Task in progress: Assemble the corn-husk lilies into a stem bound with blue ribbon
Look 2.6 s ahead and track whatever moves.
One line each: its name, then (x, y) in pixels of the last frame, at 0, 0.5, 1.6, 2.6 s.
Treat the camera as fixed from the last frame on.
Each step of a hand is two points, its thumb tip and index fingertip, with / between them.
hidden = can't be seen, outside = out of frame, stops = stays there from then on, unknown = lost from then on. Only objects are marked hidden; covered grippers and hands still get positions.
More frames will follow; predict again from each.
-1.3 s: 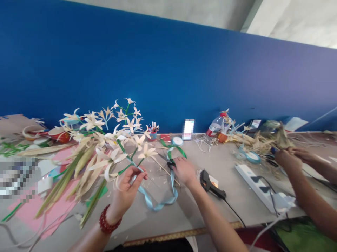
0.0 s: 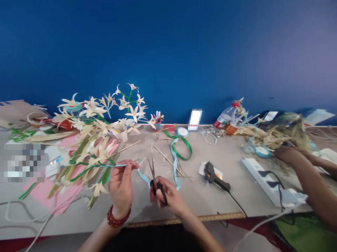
corn-husk lily spray with green stem: (92, 166) (93, 170) hidden (105, 163)
black-handled scissors: (155, 183) (157, 180) (159, 178) (162, 177)
light blue ribbon: (147, 181) (148, 181) hidden (151, 187)
right hand: (158, 191)/(157, 190) (157, 183)/(158, 187) (154, 178)/(158, 185) (158, 174)/(159, 184)

